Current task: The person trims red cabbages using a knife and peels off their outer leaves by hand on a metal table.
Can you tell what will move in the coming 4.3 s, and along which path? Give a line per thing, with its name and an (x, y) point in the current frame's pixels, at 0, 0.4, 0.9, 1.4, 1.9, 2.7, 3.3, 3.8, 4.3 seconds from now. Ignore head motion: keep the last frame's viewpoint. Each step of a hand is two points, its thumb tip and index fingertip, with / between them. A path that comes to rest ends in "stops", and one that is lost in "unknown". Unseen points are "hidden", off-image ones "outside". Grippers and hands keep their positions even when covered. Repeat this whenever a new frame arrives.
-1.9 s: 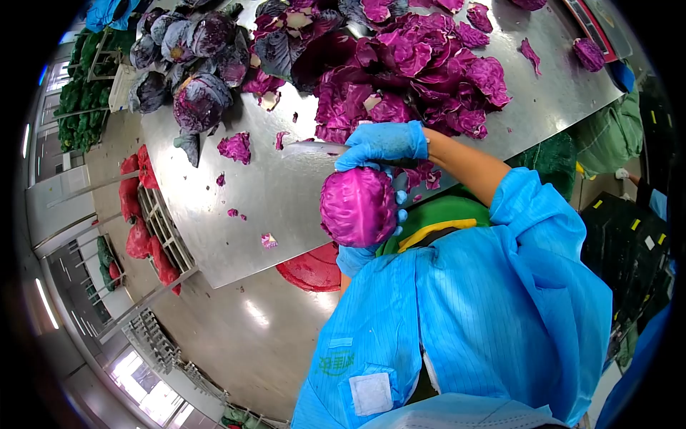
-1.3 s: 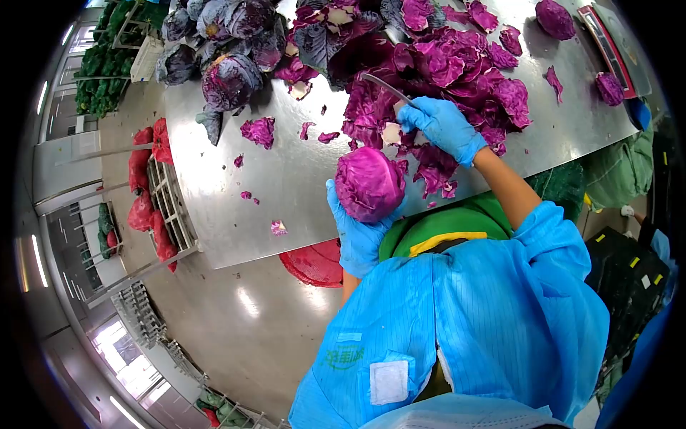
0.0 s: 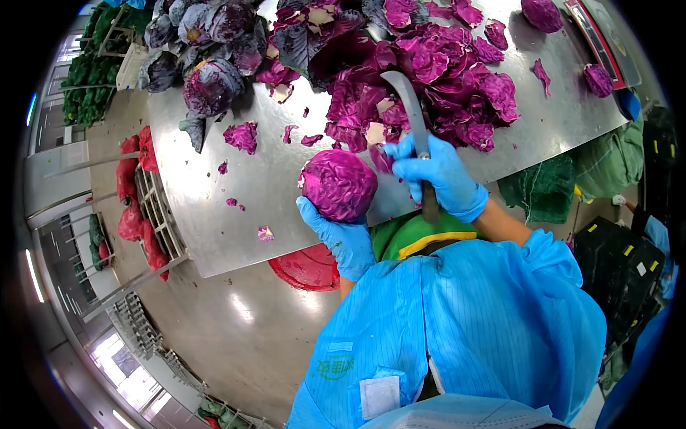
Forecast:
peeled red cabbage: (338, 186) (354, 191) (357, 192) (354, 197) (356, 181) outside outside outside outside
curved knife with wooden handle: (419, 134) (384, 136) (365, 114) (377, 133) (377, 133) (377, 133) (377, 133) (377, 133) (362, 128)
red cabbage with dark outer leaves: (213, 87) (213, 87) (213, 87) (213, 87) (213, 87) (213, 87) (213, 87) (216, 92) (286, 106)
left hand: (298, 201)/(318, 171) (353, 201)/(313, 177) (378, 202)/(329, 177) (378, 209)/(333, 183) (332, 238)/(298, 168) (355, 137)/(337, 118) (241, 106)/(212, 102) (194, 71)/(193, 78) (300, 103)/(250, 76)
right hand: (400, 167)/(394, 159) (380, 174)/(373, 142) (361, 136)/(370, 100) (369, 165)/(358, 151) (379, 180)/(347, 121) outside outside (444, 79)/(416, 62) (382, 130)/(384, 122)

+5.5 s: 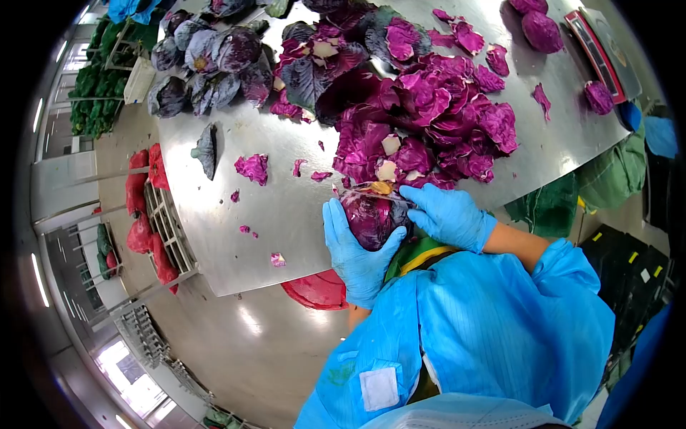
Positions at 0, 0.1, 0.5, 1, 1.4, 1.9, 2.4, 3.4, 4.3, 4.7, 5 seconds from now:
curved knife with wooden handle: (392, 197) (396, 206) (397, 207) (388, 181) (395, 179) (361, 185) (337, 163) (405, 166) (362, 201) (354, 192) (354, 186)
red cabbage with dark outer leaves: (373, 217) (375, 215) (373, 209) (372, 201) (360, 218) (349, 227) (342, 208) (361, 226) (363, 216) (362, 218) (379, 217)
left hand: (402, 231)/(336, 203) (402, 231)/(334, 205) (399, 223)/(332, 198) (393, 206)/(329, 183) (371, 230)/(312, 206) (351, 246)/(307, 225) (337, 218)/(308, 199) (349, 248)/(321, 219) (362, 222)/(325, 206) (362, 220)/(326, 204) (395, 236)/(338, 211)
right hand: (412, 214)/(405, 190) (417, 217)/(411, 196) (418, 212)/(421, 205) (406, 189)/(409, 185) (409, 188)/(413, 182) (358, 210)/(365, 197) (341, 181)/(340, 154) (410, 187)/(416, 184) (374, 211)/(367, 173) (364, 194)/(357, 166) (375, 147)/(376, 144)

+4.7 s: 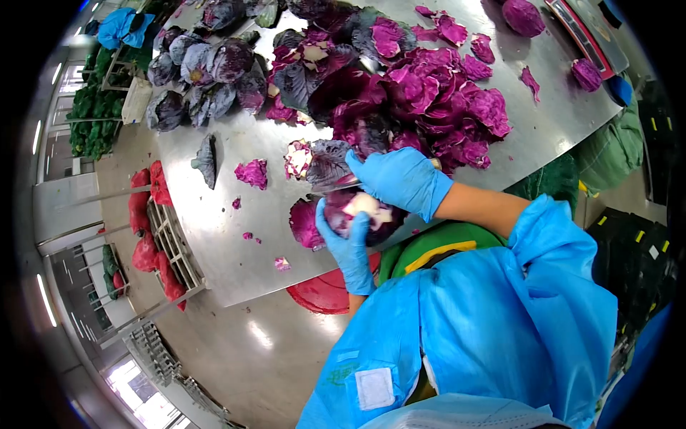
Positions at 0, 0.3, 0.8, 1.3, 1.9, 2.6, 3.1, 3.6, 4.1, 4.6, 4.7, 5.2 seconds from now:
curved knife with wooden handle: (352, 184) (352, 179) (352, 171) (400, 153) (476, 120) (366, 153) (379, 176) (379, 159) (402, 157) (425, 156) (431, 184) (365, 174)
red cabbage with dark outer leaves: (362, 212) (378, 210) (369, 208) (375, 208) (345, 205) (372, 196) (354, 208) (364, 193) (363, 191) (358, 195) (359, 194) (371, 182)
left hand: (362, 212)/(325, 200) (396, 226)/(337, 204) (351, 219)/(316, 204) (393, 237)/(331, 195) (364, 228)/(297, 198) (403, 203)/(328, 180) (370, 222)/(309, 199) (376, 212)/(318, 184) (386, 204)/(318, 180) (374, 212)/(314, 181) (372, 209)/(313, 181) (396, 196)/(324, 171)
right hand: (361, 185)/(352, 159) (369, 141)/(371, 138) (369, 205)/(361, 165) (413, 167)/(408, 155) (478, 132)/(484, 112) (377, 166)/(374, 151) (387, 185)/(388, 173) (379, 197)/(381, 137) (374, 145)/(380, 135) (430, 174)/(411, 174) (436, 199)/(416, 200) (388, 176)/(382, 132)

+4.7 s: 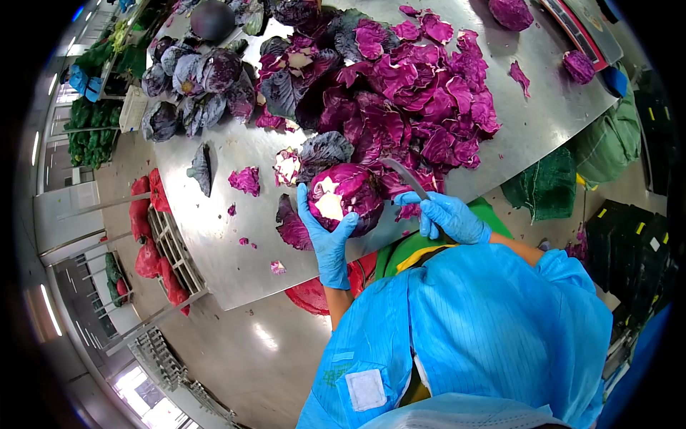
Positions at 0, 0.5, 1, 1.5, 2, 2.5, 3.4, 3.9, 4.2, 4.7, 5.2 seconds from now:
curved knife with wooden handle: (416, 187) (348, 181) (352, 174) (352, 129) (357, 150) (362, 172) (369, 163) (353, 161) (358, 192) (360, 187) (361, 172)
red cabbage with dark outer leaves: (345, 199) (356, 188) (354, 186) (365, 192) (338, 203) (355, 211) (349, 205) (340, 206) (342, 202) (341, 196) (346, 195)
left hand: (358, 214)/(301, 188) (381, 200)/(309, 178) (383, 197)/(312, 178) (395, 213)/(330, 176) (362, 215)/(295, 206) (384, 227)/(322, 203) (339, 203)/(293, 188) (364, 227)/(291, 205) (368, 213)/(302, 201) (369, 206)/(304, 195) (366, 200)/(307, 196)
right hand: (420, 202)/(402, 203) (371, 182)/(364, 138) (363, 177)/(354, 144) (359, 138)/(364, 128) (372, 183)/(380, 128) (374, 198)/(366, 173) (378, 186)/(376, 172) (362, 177)/(357, 164) (378, 198)/(381, 192) (375, 195)/(379, 188) (374, 178)/(379, 177)

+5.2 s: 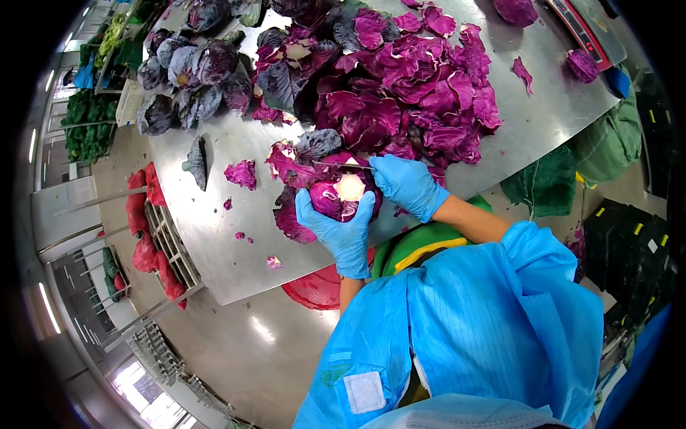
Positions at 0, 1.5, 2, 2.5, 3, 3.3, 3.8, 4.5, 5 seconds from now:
curved knife with wooden handle: (360, 166) (451, 78) (371, 202) (363, 166) (367, 169) (369, 170) (372, 172) (384, 122) (377, 170)
red cabbage with dark outer leaves: (344, 190) (324, 211) (345, 199) (350, 200) (353, 227) (348, 204) (360, 202) (357, 199) (352, 198)
left hand: (364, 195)/(303, 190) (328, 224)/(283, 210) (376, 212)/(301, 188) (383, 215)/(311, 188) (384, 246)/(318, 231) (377, 232)/(310, 211) (384, 211)/(322, 200) (377, 218)/(314, 199) (364, 202)/(308, 190)
right hand: (373, 173)/(378, 171) (443, 98)/(452, 75) (382, 210)/(399, 198) (358, 200)/(360, 141) (395, 158)/(394, 119) (373, 215)/(367, 167) (385, 170)/(370, 148) (382, 151)/(397, 140) (379, 182)/(375, 157)

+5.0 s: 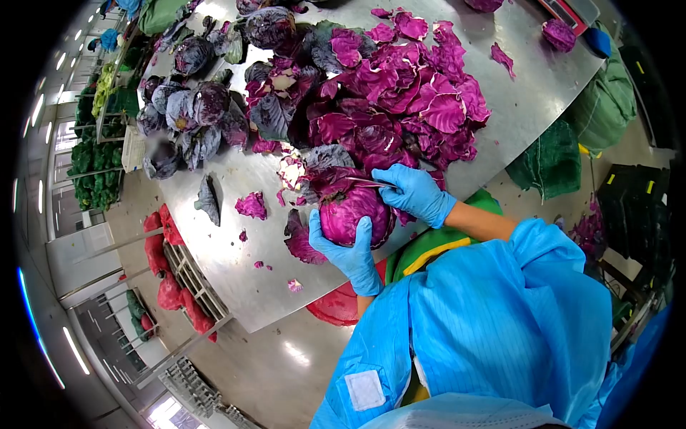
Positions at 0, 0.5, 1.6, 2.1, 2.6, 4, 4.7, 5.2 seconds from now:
curved knife with wooden handle: (375, 183) (363, 150) (342, 186) (372, 148) (388, 103) (352, 208) (393, 198) (422, 191)
red cabbage with dark outer leaves: (355, 214) (359, 222) (355, 225) (378, 229) (347, 236) (330, 231) (321, 248) (345, 217)
left hand: (367, 216)/(313, 213) (377, 234)/(321, 223) (372, 243)/(316, 221) (407, 251)/(338, 225) (354, 264)/(313, 238) (331, 249)/(306, 240) (319, 278)/(295, 244) (370, 237)/(304, 210)
right hand: (380, 195)/(371, 172) (371, 160)/(372, 157) (350, 195)/(347, 181) (372, 166)/(376, 170) (378, 128)/(386, 97) (358, 233)/(345, 192) (402, 77)/(409, 59) (427, 208)/(417, 202)

